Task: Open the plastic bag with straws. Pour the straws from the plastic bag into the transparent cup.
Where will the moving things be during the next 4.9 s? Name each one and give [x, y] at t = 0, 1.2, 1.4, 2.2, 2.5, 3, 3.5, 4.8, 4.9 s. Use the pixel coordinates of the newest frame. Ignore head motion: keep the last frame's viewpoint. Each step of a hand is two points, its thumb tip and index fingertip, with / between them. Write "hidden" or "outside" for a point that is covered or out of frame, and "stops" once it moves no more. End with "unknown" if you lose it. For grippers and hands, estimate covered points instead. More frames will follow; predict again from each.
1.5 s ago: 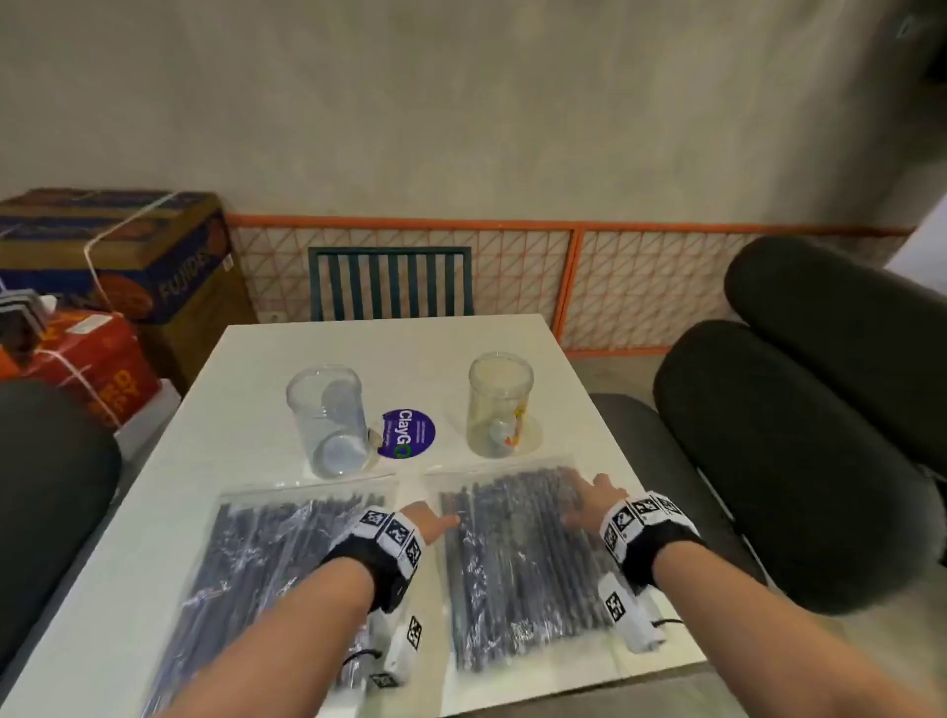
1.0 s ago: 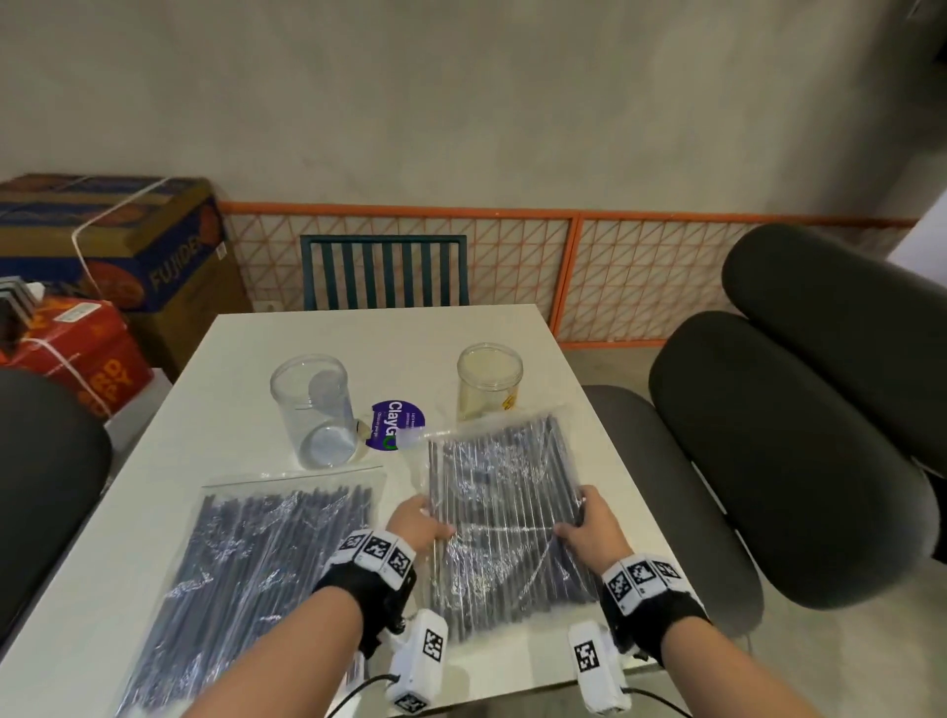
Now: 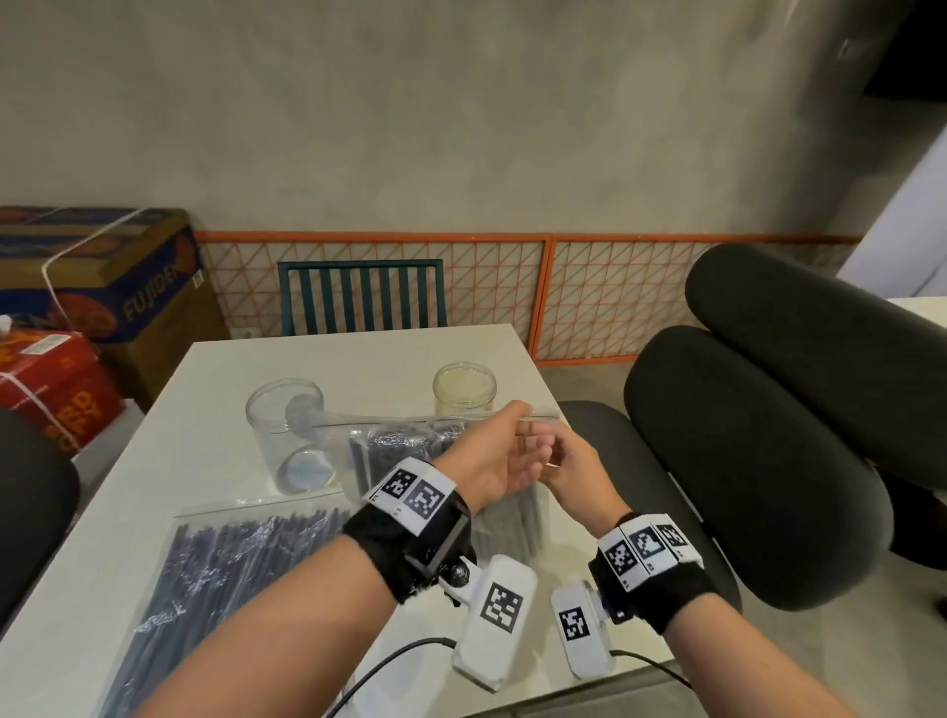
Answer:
clear zip plastic bag: [436, 466] [425, 489] [426, 492] [451, 499] [458, 501] [457, 503] [452, 518] [464, 530] [459, 524]
bunch of black wrapped straws: [444, 477] [425, 497] [426, 499] [451, 506] [458, 508] [454, 518] [452, 525] [467, 526] [461, 521]
left hand: [537, 411]/[550, 430] [524, 443]/[545, 459] [515, 416]/[535, 451] [446, 405]/[465, 427] [457, 418]/[474, 439] [432, 423]/[445, 436] [390, 452]/[393, 461] [426, 456]/[403, 471] [409, 447]/[393, 470]
right hand: [521, 466]/[521, 436] [533, 404]/[527, 410] [516, 414]/[512, 427] [484, 410]/[477, 416] [464, 399]/[453, 397] [463, 396]/[455, 400] [464, 386]/[452, 394] [505, 465]/[505, 478] [507, 445]/[526, 473]

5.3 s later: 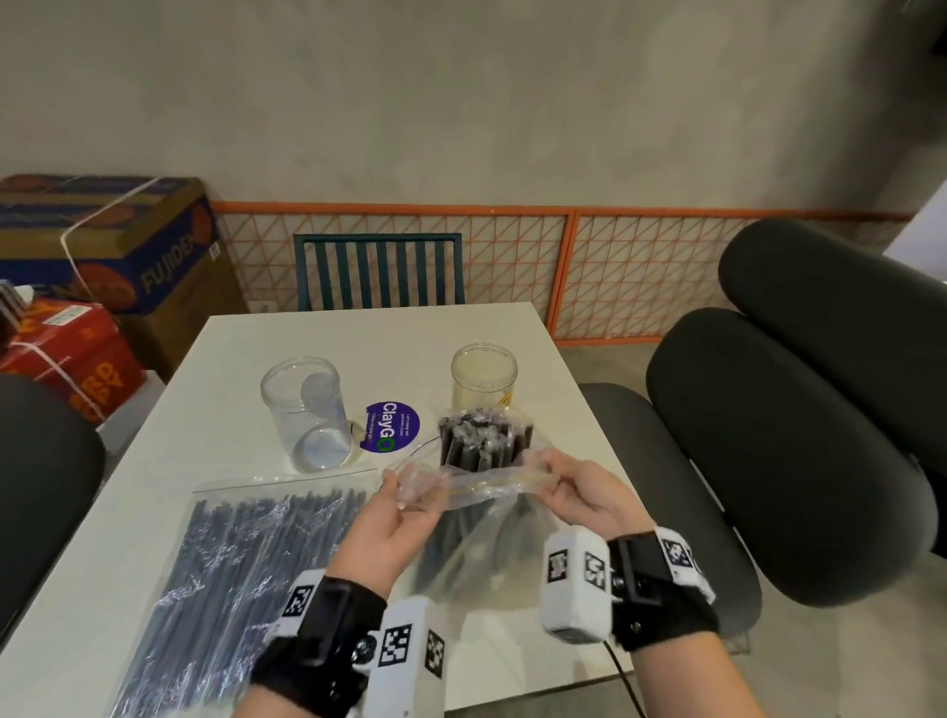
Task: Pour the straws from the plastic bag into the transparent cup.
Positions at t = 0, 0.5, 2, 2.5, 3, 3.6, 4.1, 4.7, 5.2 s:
clear zip plastic bag: [482, 518] [480, 552] [459, 543] [470, 317] [478, 263] [479, 225] [474, 235] [471, 236] [472, 207]
bunch of black wrapped straws: [482, 500] [478, 525] [470, 516] [423, 365] [477, 319] [496, 276] [499, 275] [487, 279] [489, 234]
left hand: [401, 448]/[411, 449] [413, 442]/[434, 479] [403, 489]/[412, 504] [429, 348]/[439, 360] [475, 270]/[479, 315] [485, 247]/[497, 266] [492, 243]/[503, 278] [487, 286]/[461, 258] [485, 240]/[442, 221]
right hand: [524, 474]/[526, 461] [533, 460]/[526, 475] [515, 492]/[507, 510] [466, 318]/[458, 315] [490, 245]/[475, 296] [492, 265]/[483, 273] [502, 223]/[470, 247] [486, 236]/[481, 243] [478, 238]/[526, 184]

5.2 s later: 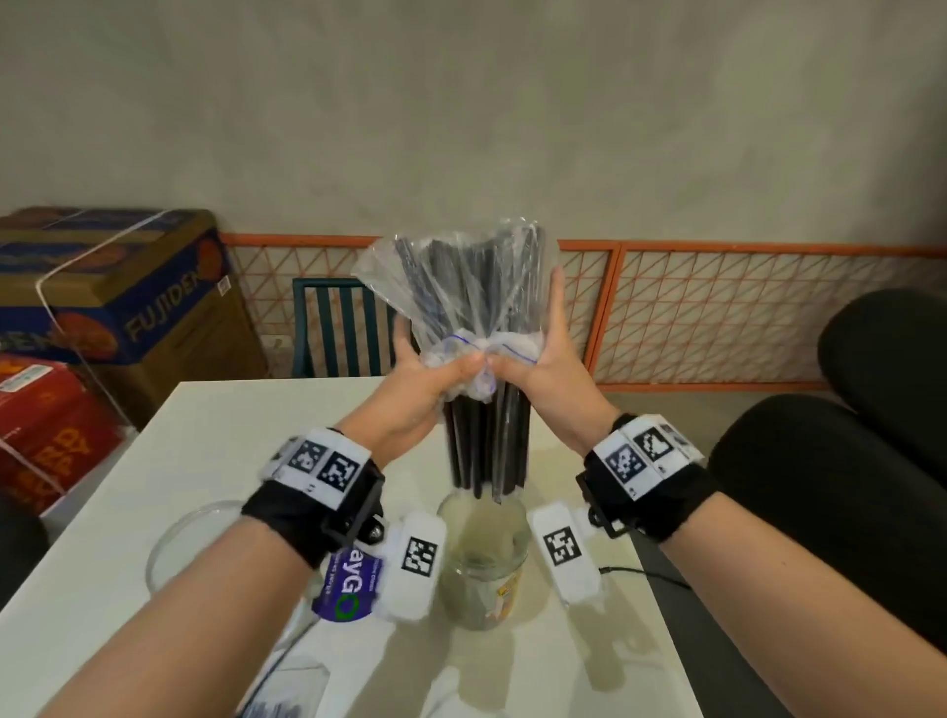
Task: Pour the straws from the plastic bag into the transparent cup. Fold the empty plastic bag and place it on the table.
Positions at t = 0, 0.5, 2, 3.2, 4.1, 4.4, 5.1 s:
clear zip plastic bag: [468, 303] [466, 340] [460, 394] [478, 380] [483, 551] [491, 623] [510, 704]
bunch of black wrapped straws: [482, 370] [484, 410] [474, 444] [482, 517] stops
left hand: [483, 358]/[428, 312] [485, 386]/[480, 365] [481, 444]/[470, 415] [454, 320]/[473, 319] [401, 599]/[400, 619] [336, 682]/[349, 714] outside/[318, 712]
right hand: [470, 361]/[551, 269] [485, 400]/[543, 309] [485, 447]/[514, 356] [506, 423]/[558, 282] [522, 410]/[521, 413] [572, 448]/[577, 458] [625, 567]/[625, 556]

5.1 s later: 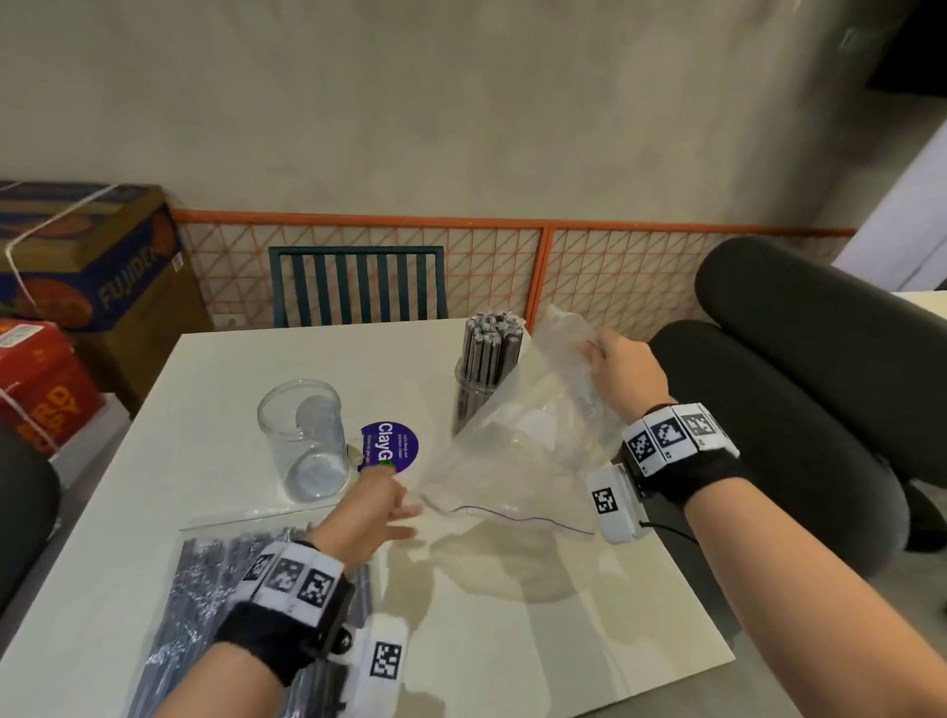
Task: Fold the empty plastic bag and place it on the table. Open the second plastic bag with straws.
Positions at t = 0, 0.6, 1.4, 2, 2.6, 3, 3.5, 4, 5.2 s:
clear zip plastic bag: [530, 441] [531, 429] [522, 545] [516, 559] [452, 588] stops
clear zip plastic bag: [222, 614] [222, 614] [222, 614] [222, 614] [270, 633] [283, 625] [241, 522] [235, 526] [234, 531]
bunch of black wrapped straws: [222, 619] [222, 619] [222, 619] [222, 619] [271, 636] [284, 629] [247, 529] [243, 531] [243, 540]
left hand: [414, 490]/[410, 472] [485, 389]/[483, 371] [466, 528]/[420, 525] [468, 650]/[492, 528] [387, 541]/[367, 516] [221, 636]/[174, 650] [212, 407]/[209, 440] [267, 423]/[272, 437] [223, 441]/[252, 459]
right hand: [590, 342]/[588, 348] [570, 474]/[577, 464] [618, 566]/[627, 571] [555, 635]/[514, 526] [420, 507]/[424, 487] [320, 573]/[370, 537] [278, 504]/[280, 486] [285, 485]/[290, 404] [269, 430]/[269, 443]

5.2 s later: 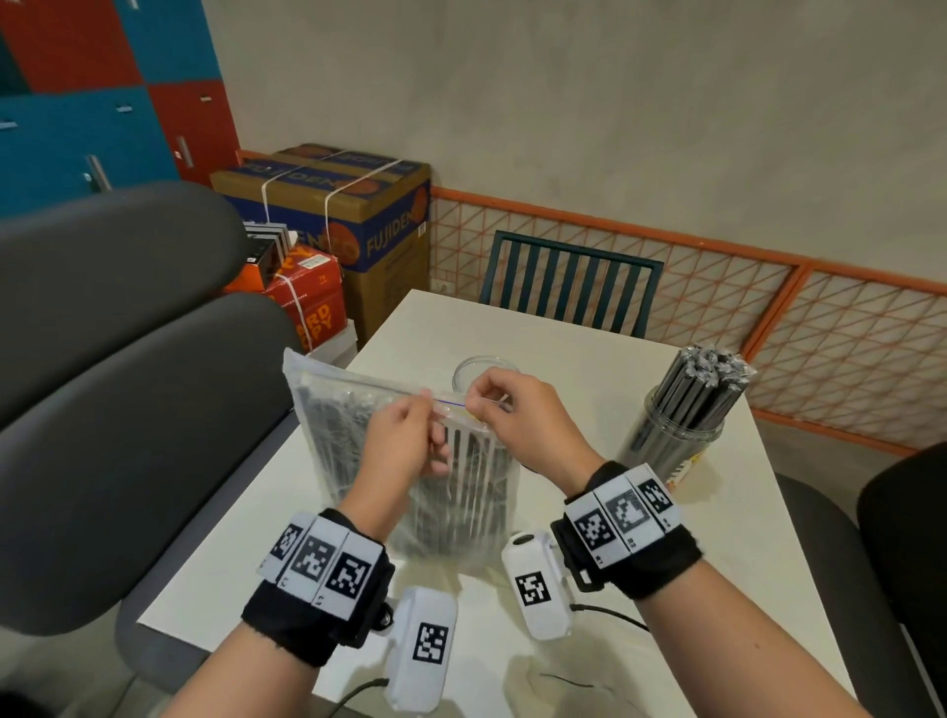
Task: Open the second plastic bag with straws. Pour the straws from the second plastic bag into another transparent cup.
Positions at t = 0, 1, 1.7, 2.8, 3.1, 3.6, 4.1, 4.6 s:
clear zip plastic bag: [414, 466] [426, 479] [432, 482] [439, 487] [451, 476] [460, 477] [451, 515] [457, 534]
bunch of black wrapped straws: [419, 477] [426, 490] [429, 492] [440, 493] [454, 472] [460, 480] [445, 505] [450, 517]
left hand: [433, 389]/[450, 414] [413, 401]/[427, 411] [380, 388]/[388, 402] [348, 448]/[365, 432] [367, 450]/[395, 463] [404, 442]/[409, 459] [427, 490]/[429, 496] [410, 506]/[437, 512]
right hand: [470, 394]/[466, 405] [456, 360]/[448, 366] [420, 367]/[415, 372] [494, 422]/[536, 431] [518, 445]/[510, 439] [520, 423]/[520, 448] [477, 488]/[476, 429] [487, 464]/[476, 467]

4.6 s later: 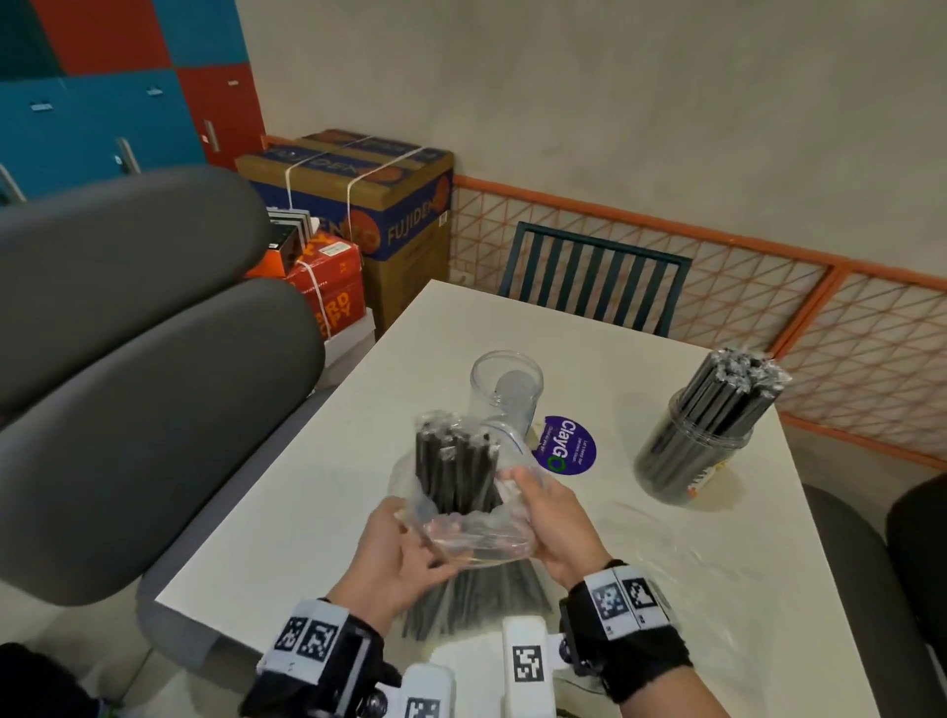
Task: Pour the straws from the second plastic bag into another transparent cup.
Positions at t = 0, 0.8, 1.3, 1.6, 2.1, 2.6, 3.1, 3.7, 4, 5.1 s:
clear zip plastic bag: [471, 533] [472, 531] [471, 538] [483, 529] [503, 377] [497, 190] [519, 244] [516, 292] [516, 297] [554, 257]
bunch of black wrapped straws: [463, 515] [452, 490] [456, 493] [475, 482] [450, 438] [503, 272] [516, 298] [512, 329] [507, 344] [501, 370]
left hand: [423, 503]/[450, 509] [430, 472]/[457, 486] [427, 502]/[442, 537] [436, 528]/[459, 518] [440, 345]/[473, 375] [507, 235]/[508, 214] [526, 261]/[504, 226] [515, 290]/[520, 258] [521, 278]/[528, 258] [474, 159]/[507, 183]
right hand: [503, 463]/[491, 466] [480, 496]/[482, 512] [498, 463]/[490, 491] [502, 471]/[483, 476] [500, 348]/[488, 345] [493, 234]/[490, 197] [512, 286]/[531, 231] [526, 326]/[530, 281] [511, 328]/[549, 261] [642, 411]/[606, 375]

